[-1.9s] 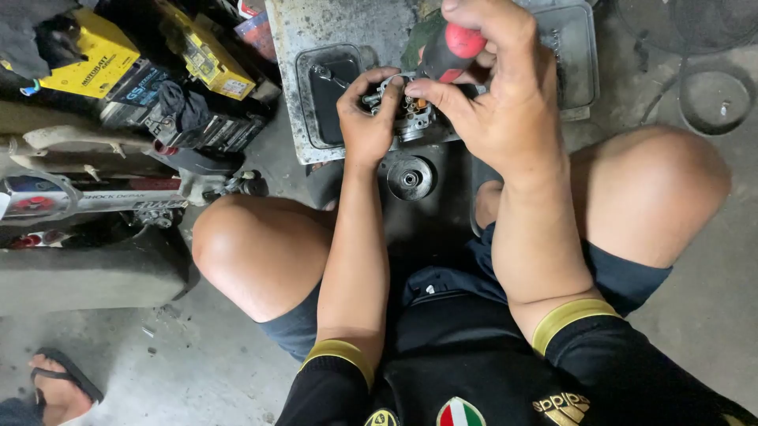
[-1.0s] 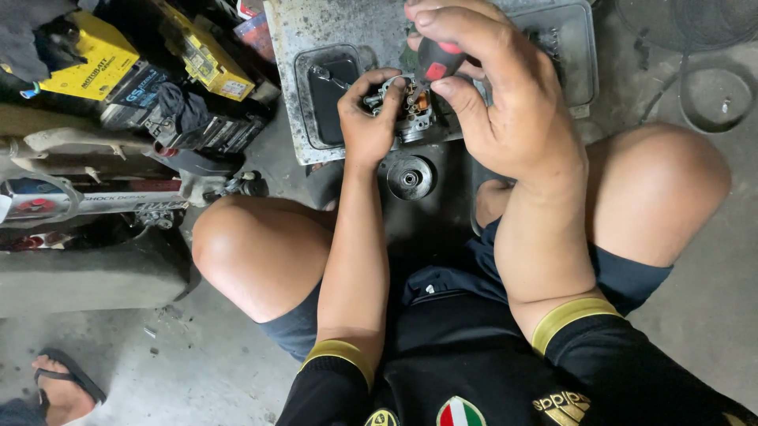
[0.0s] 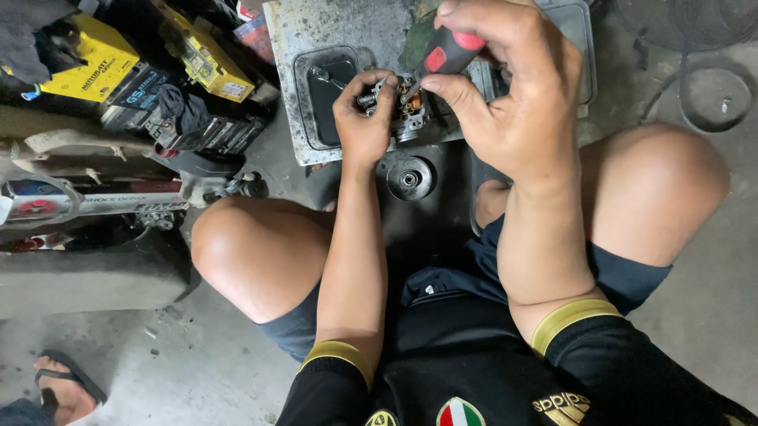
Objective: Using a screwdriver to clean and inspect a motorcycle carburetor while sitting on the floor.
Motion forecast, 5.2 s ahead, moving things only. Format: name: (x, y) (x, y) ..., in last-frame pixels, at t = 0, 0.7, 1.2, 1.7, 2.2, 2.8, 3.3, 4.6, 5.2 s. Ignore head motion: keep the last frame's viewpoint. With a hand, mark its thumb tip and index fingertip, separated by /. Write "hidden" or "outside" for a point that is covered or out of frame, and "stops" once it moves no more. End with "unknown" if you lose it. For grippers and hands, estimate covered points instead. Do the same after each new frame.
silver carburetor with orange floats: (398, 106) (399, 107) (398, 102) (415, 122) (407, 115) (404, 114) (404, 114) (400, 109) (412, 113)
red and black screwdriver: (450, 50) (450, 38) (486, 17) (418, 46) (398, 50) (392, 51) (392, 52) (385, 54) (410, 49)
metal screwdriver shaft: (417, 85) hidden hidden hidden (462, 54) (466, 37) (463, 38) (442, 64) hidden
left hand: (390, 86)/(390, 81) (396, 84)/(392, 75) (393, 85)/(389, 72) (421, 107)/(410, 56) (407, 100)/(389, 43) (404, 96)/(376, 41) (403, 95)/(375, 40) (398, 90)/(368, 39) (416, 96)/(403, 55)
right hand: (415, 76)/(451, 17) (410, 85)/(427, 21) (460, 39)/(470, 17) (463, 70)/(442, 32) (489, 68)/(464, 55) (495, 4)/(482, 5) (491, 5)/outside (456, 72)/(462, 61) (457, 72)/(434, 42)

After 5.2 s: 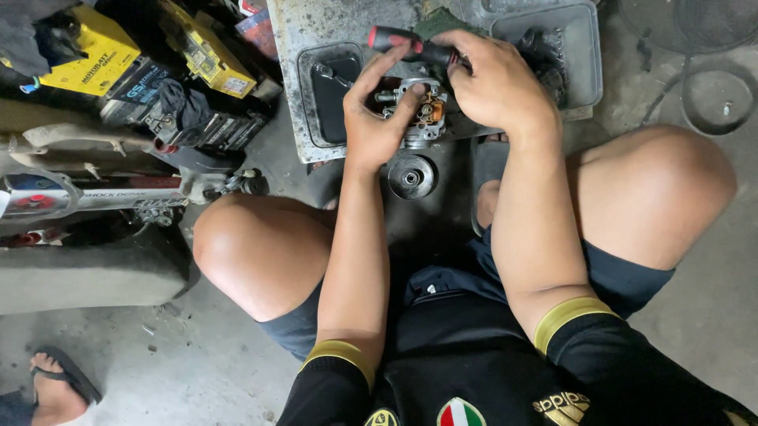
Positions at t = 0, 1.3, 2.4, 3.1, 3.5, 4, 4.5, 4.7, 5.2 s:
red and black screwdriver: (415, 46) (486, 17) (479, 23) (485, 43) (491, 65) (486, 74) (486, 60) (493, 60) (494, 60)
metal screwdriver shaft: hidden (441, 73) (433, 66) (436, 73) (439, 77) (438, 89) stops
left hand: (420, 94)/(408, 52) (414, 89)/(413, 74) (403, 81)/(398, 71) (404, 84)/(399, 72) (407, 83)/(403, 72) (411, 85)/(410, 73) (409, 83)/(408, 71) (410, 88)/(404, 67) (411, 89)/(406, 74)
right hand: (462, 70)/(439, 40) (513, 21)/(454, 33) (512, 18)/outside (457, 66)/outside (452, 73)/(467, 39) (446, 97)/(462, 50) (513, 77)/(484, 17) (479, 75)/(486, 38) (516, 70)/(487, 30)

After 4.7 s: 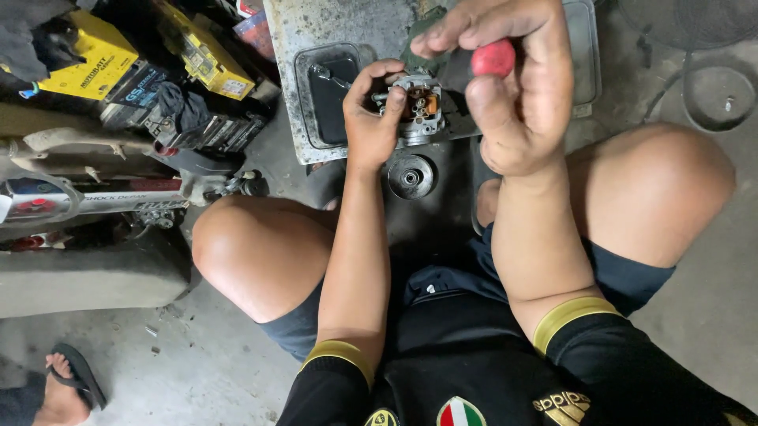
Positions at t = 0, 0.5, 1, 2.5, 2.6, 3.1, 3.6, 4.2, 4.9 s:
red and black screwdriver: (483, 62) (485, 61) (490, 67) (506, 64) (505, 59) (495, 65) (475, 64) (463, 74) (450, 57)
metal screwdriver shaft: (426, 84) (429, 86) hidden hidden (441, 84) hidden hidden hidden hidden
left hand: (407, 89)/(400, 69) (407, 91)/(402, 76) (410, 95)/(398, 79) (410, 96)/(388, 82) (410, 94)/(387, 82) (411, 96)/(387, 83) (411, 98)/(384, 85) (411, 100)/(385, 86) (404, 93)/(381, 79)
right hand: (470, 77)/(476, 39) (507, 71)/(477, 32) (507, 75)/(479, 48) (467, 73)/(535, 29) (469, 107)/(532, 20) (475, 93)/(494, 22) (479, 72)/(458, 49) (460, 86)/(436, 55) (408, 98)/(409, 67)

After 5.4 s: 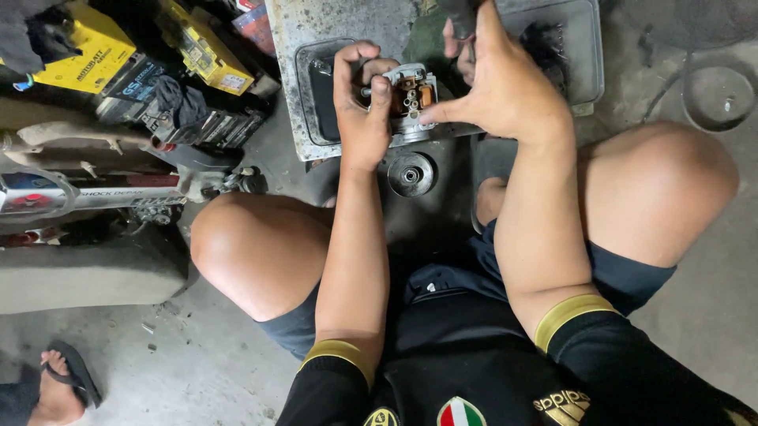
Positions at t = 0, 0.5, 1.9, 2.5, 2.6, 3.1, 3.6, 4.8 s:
silver carburetor with orange floats: (405, 101) (405, 104) (365, 97) (364, 94) (364, 92) (368, 86) (384, 83) (431, 57)
red and black screwdriver: (458, 17) (445, 25) hidden hidden hidden hidden hidden hidden
left hand: (386, 78)/(371, 54) (389, 79)/(370, 53) (275, 84)/(327, 59) (276, 84)/(325, 59) (277, 83)/(324, 60) (297, 70)/(337, 63) (345, 63)/(349, 66) (330, 59)/(346, 41)
right hand: (425, 122)/(446, 28) (427, 134)/(446, 53) (401, 106)/(402, 64) (422, 93)/(418, 53) (436, 90)/(430, 50) (439, 68)/(439, 51) (421, 116)/(413, 73) (464, 91)/(430, 26)

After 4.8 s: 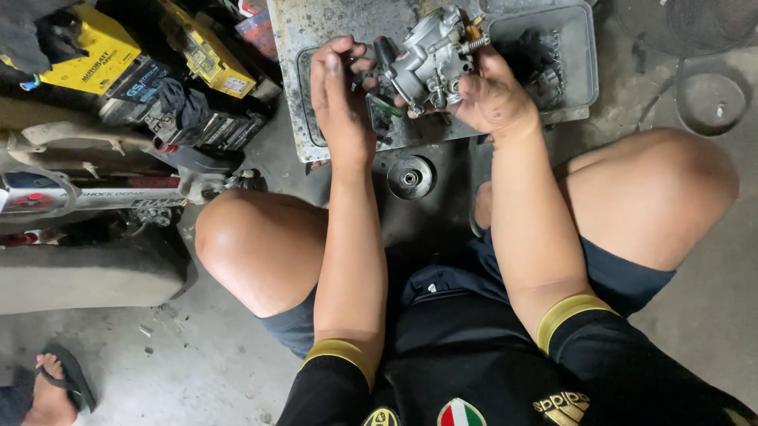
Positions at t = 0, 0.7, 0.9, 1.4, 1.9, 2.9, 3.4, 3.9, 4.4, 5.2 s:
silver carburetor with orange floats: (431, 59) (420, 55) (419, 55) (404, 61) (351, 64) (372, 71) (377, 72) (386, 79) (389, 78) (393, 84)
round black diaphragm slide: (521, 59) (521, 59) (521, 59) (521, 59) (521, 56) (521, 50) (569, 28) (556, 41) (587, 22) (544, 74)
left hand: (332, 61)/(349, 43) (368, 64)/(362, 38) (411, 87)/(392, 37) (418, 92)/(378, 31) (340, 72)/(326, 51) (368, 79)/(355, 59) (376, 78)/(365, 58) (391, 87)/(373, 55) (396, 88)/(374, 53) (401, 97)/(379, 58)
right hand: (463, 92)/(430, 30) (422, 102)/(424, 23) (418, 101)/(422, 28) (402, 113)/(416, 23) (496, 32)/(497, 3) (533, 52)/(542, 45) (590, 36)/(594, 27) (573, 45)/(577, 39) (604, 25)/(605, 20) (557, 74)/(557, 64)

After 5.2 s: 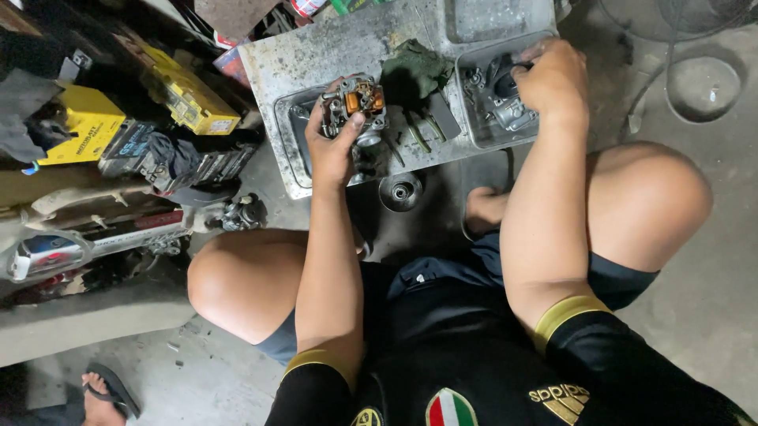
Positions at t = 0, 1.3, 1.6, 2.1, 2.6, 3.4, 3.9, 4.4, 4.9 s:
silver carburetor with orange floats: (354, 106) (262, 78) (274, 80) (281, 79) (311, 85) (354, 90) (353, 90) (357, 90) (369, 93)
dark green rag: (416, 71) (423, 20) (415, 24) (395, 70) (381, 65) stops
silver metal float bowl: (513, 114) (513, 114) (513, 114) (513, 114) (513, 114) (512, 101) (540, 51) (519, 38) (522, 37)
left hand: (363, 118)/(338, 84) (277, 82)/(254, 70) (295, 86)/(255, 62) (303, 82)/(266, 57) (332, 91)/(296, 62) (376, 100)/(341, 62) (375, 99)/(341, 64) (378, 103)/(344, 66) (388, 109)/(353, 67)
right hand: (525, 73)/(524, 64) outside outside (413, 44)/(417, 30) (493, 44)/(509, 39) (509, 103)/(546, 72) (552, 34)/(583, 46) (519, 52)/(543, 15) (519, 92)/(546, 67)

